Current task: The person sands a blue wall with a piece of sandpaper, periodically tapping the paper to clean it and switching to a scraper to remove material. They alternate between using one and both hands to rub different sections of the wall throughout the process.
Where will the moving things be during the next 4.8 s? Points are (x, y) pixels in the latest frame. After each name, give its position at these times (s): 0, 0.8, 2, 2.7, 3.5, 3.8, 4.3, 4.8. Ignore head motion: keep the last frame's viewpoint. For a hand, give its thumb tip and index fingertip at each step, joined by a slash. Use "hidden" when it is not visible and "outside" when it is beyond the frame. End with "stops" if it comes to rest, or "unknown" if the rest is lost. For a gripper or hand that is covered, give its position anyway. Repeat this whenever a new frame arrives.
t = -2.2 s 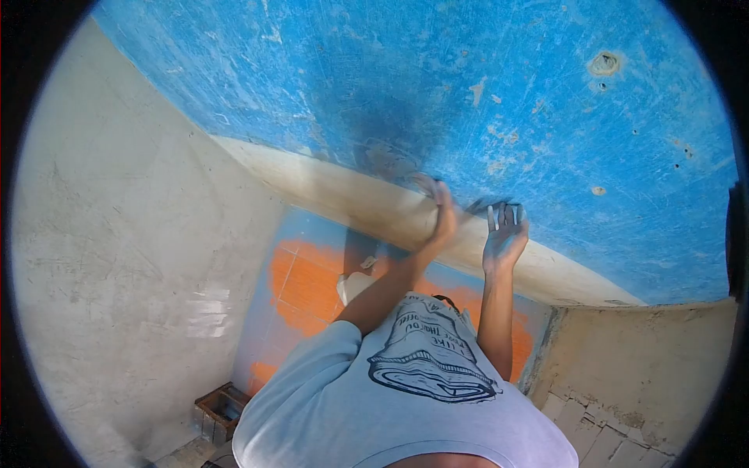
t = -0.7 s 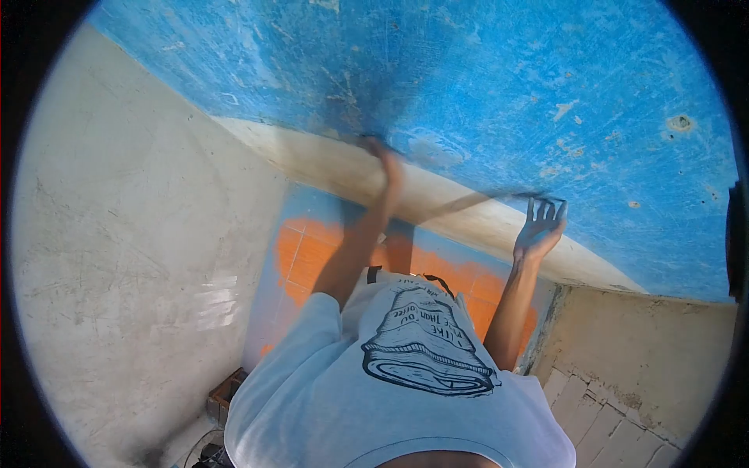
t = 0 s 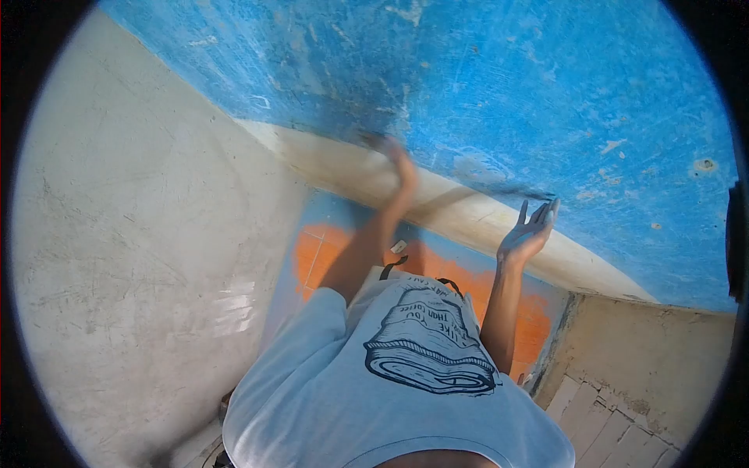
sheet of sandpaper: (374, 137) (383, 144) (356, 140) (455, 173) (386, 145) (424, 156) (401, 137) (361, 115)
left hand: (394, 139)/(378, 130) (402, 155)/(386, 141) (356, 138)/(367, 124) (442, 166)/(433, 159) (380, 140)/(389, 134) (419, 151)/(406, 147) (423, 139)/(400, 128) (392, 118)/(369, 108)
right hand: (552, 214)/(558, 199) (529, 197)/(538, 188) (556, 220)/(574, 212) (563, 215)/(579, 208) (565, 223)/(579, 212) (559, 213)/(574, 206) (556, 203)/(573, 195) (541, 198)/(556, 193)

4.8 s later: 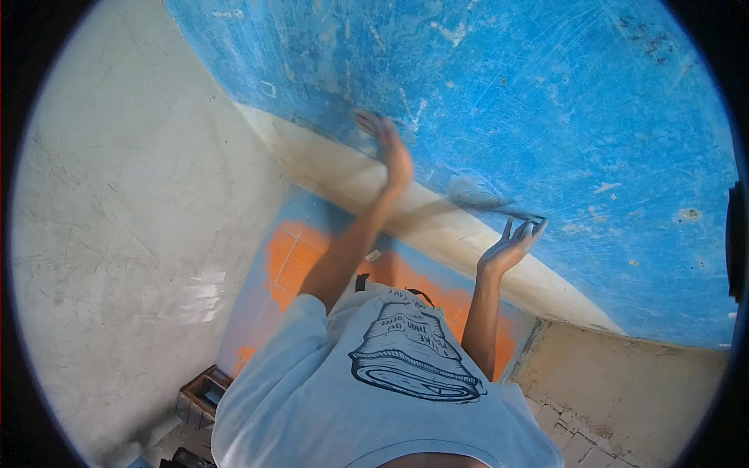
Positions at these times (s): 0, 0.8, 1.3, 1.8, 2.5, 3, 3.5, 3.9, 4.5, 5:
sheet of sandpaper: (370, 121) (400, 150) (401, 146) (385, 130) (428, 145) (497, 311) (534, 332) (614, 312) (608, 263) (622, 272)
left hand: (402, 129)/(378, 115) (413, 154)/(391, 135) (405, 146)/(393, 136) (403, 138)/(386, 126) (449, 159)/(424, 142) (494, 297)/(491, 294) (534, 327)/(545, 301) (584, 257)/(600, 226) unknown
right hand: (530, 226)/(543, 223) (526, 221)/(537, 217) (527, 228)/(538, 220) (531, 233)/(540, 221) (550, 270)/(555, 260) (520, 315)/(520, 303) (538, 340)/(533, 327) (612, 315)/(621, 302) (600, 261)/(620, 258) (605, 261)/(626, 254)

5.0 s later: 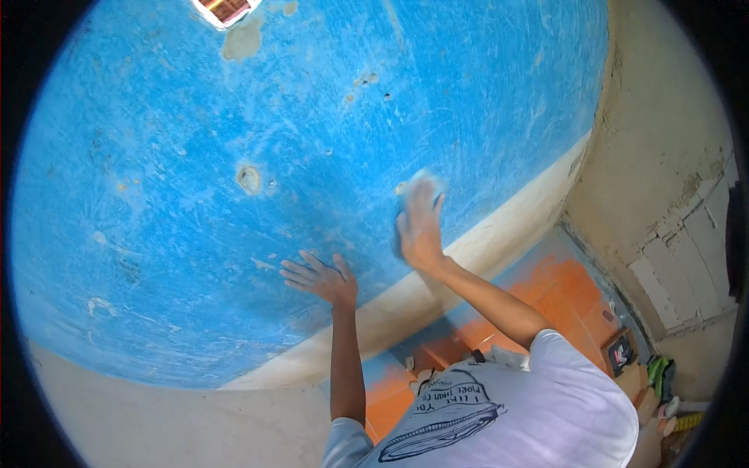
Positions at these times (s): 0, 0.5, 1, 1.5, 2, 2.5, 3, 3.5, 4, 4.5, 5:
sheet of sandpaper: (421, 197) (388, 101) (374, 114) (365, 130) (352, 149) (400, 84) (403, 82) (376, 92) (335, 137) (339, 144) (386, 82)
left hand: (336, 253)/(298, 249) (336, 256)/(299, 250) (315, 251)/(276, 241) (254, 220)/(220, 200) (256, 226)/(226, 204) stops
right hand: (393, 226)/(394, 192) (382, 150)/(356, 109) (403, 134)/(356, 93) (381, 147)/(351, 115) (378, 156)/(340, 119) (378, 135)/(352, 85) (394, 143)/(353, 96) (378, 128)/(354, 85) (359, 146)/(329, 105) (362, 163)/(324, 129) (360, 142)/(335, 97)

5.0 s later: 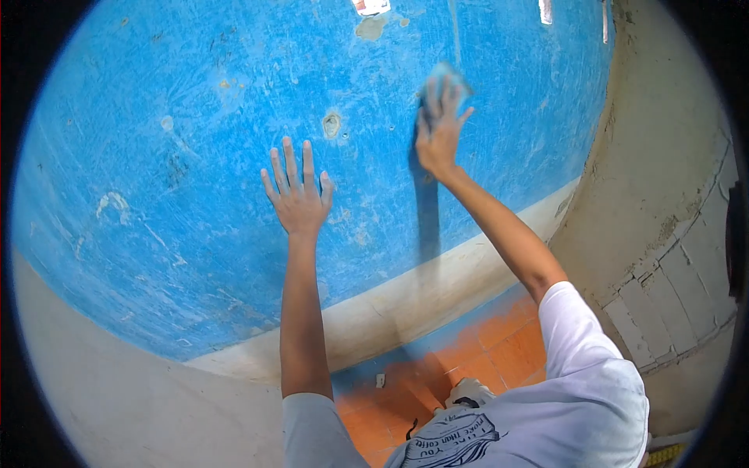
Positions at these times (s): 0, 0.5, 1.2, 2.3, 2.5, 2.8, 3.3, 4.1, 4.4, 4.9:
sheet of sandpaper: (445, 91) (450, 81) (406, 130) (440, 94) (407, 167) (435, 316) (444, 384) (506, 338) (536, 324) (499, 297)
left hand: (319, 171)/(307, 142) (320, 172)/(308, 143) (320, 171)/(307, 143) (321, 171)/(309, 143) (329, 175)/(313, 145) (393, 311)/(395, 295) (425, 395)/(427, 383) (510, 345)/(504, 336) (548, 324)/(535, 310) (506, 298)/(491, 291)
right hand: (413, 130)/(410, 90) (431, 118)/(428, 83) (429, 139)/(406, 111) (423, 126)/(421, 94) (416, 198)/(405, 172) (447, 308)/(442, 305) (452, 372)/(444, 358) (514, 334)/(509, 315) (540, 319)/(532, 307) (539, 290)/(532, 279)

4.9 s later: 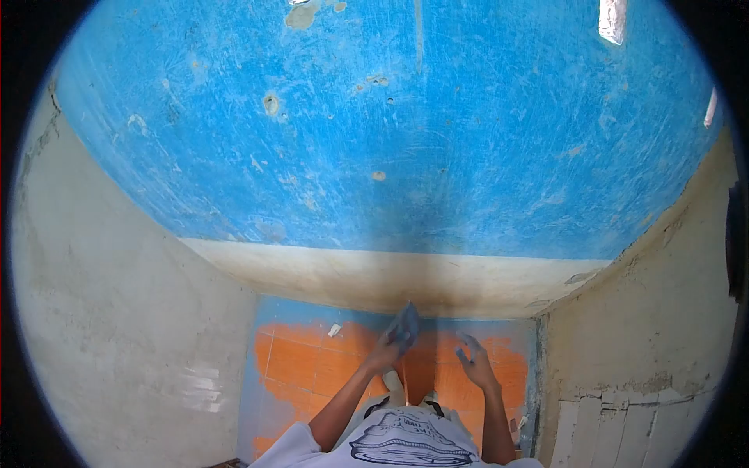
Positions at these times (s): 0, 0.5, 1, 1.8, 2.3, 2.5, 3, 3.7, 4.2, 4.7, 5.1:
sheet of sandpaper: (406, 326) (377, 266) (400, 108) (369, 94) (303, 105) (317, 104) (354, 106) (383, 100) (377, 112) (331, 84) (370, 91)
left hand: (408, 333)/(407, 316) (385, 272)/(379, 250) (421, 121)/(397, 81) (411, 108)/(376, 75) (364, 104)/(325, 81) (371, 108)/(334, 85) (382, 114)/(347, 81) (402, 113)/(377, 76) (406, 134)/(385, 95) (398, 104)/(371, 69) (383, 98)/(350, 69)
right hand: (457, 349)/(461, 332) (475, 281)/(483, 261) (499, 194)/(517, 166) (508, 201)/(515, 171) (500, 202)/(511, 172) (495, 203)/(508, 173) (492, 207)/(502, 179) (488, 218)/(502, 187) (488, 225)/(498, 192) (502, 228)/(516, 195) (519, 210)/(536, 182)

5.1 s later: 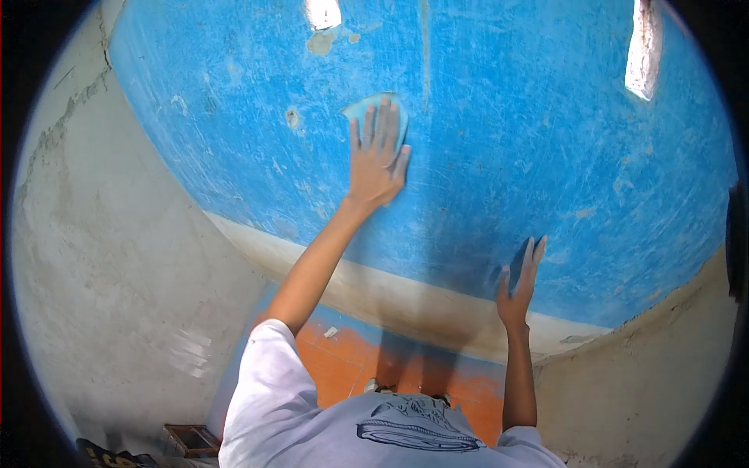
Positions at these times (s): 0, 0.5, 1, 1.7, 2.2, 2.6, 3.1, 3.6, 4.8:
sheet of sandpaper: (378, 123) (372, 124) (346, 127) (377, 133) (365, 123) (351, 125) (420, 174) (445, 321) (540, 382)
left hand: (390, 132)/(363, 99) (391, 134)/(362, 102) (400, 149)/(373, 115) (397, 149)/(375, 111) (396, 143)/(368, 108) (387, 144)/(359, 109) (432, 198)/(425, 157) (436, 321)/(440, 313) (535, 369)/(535, 356)

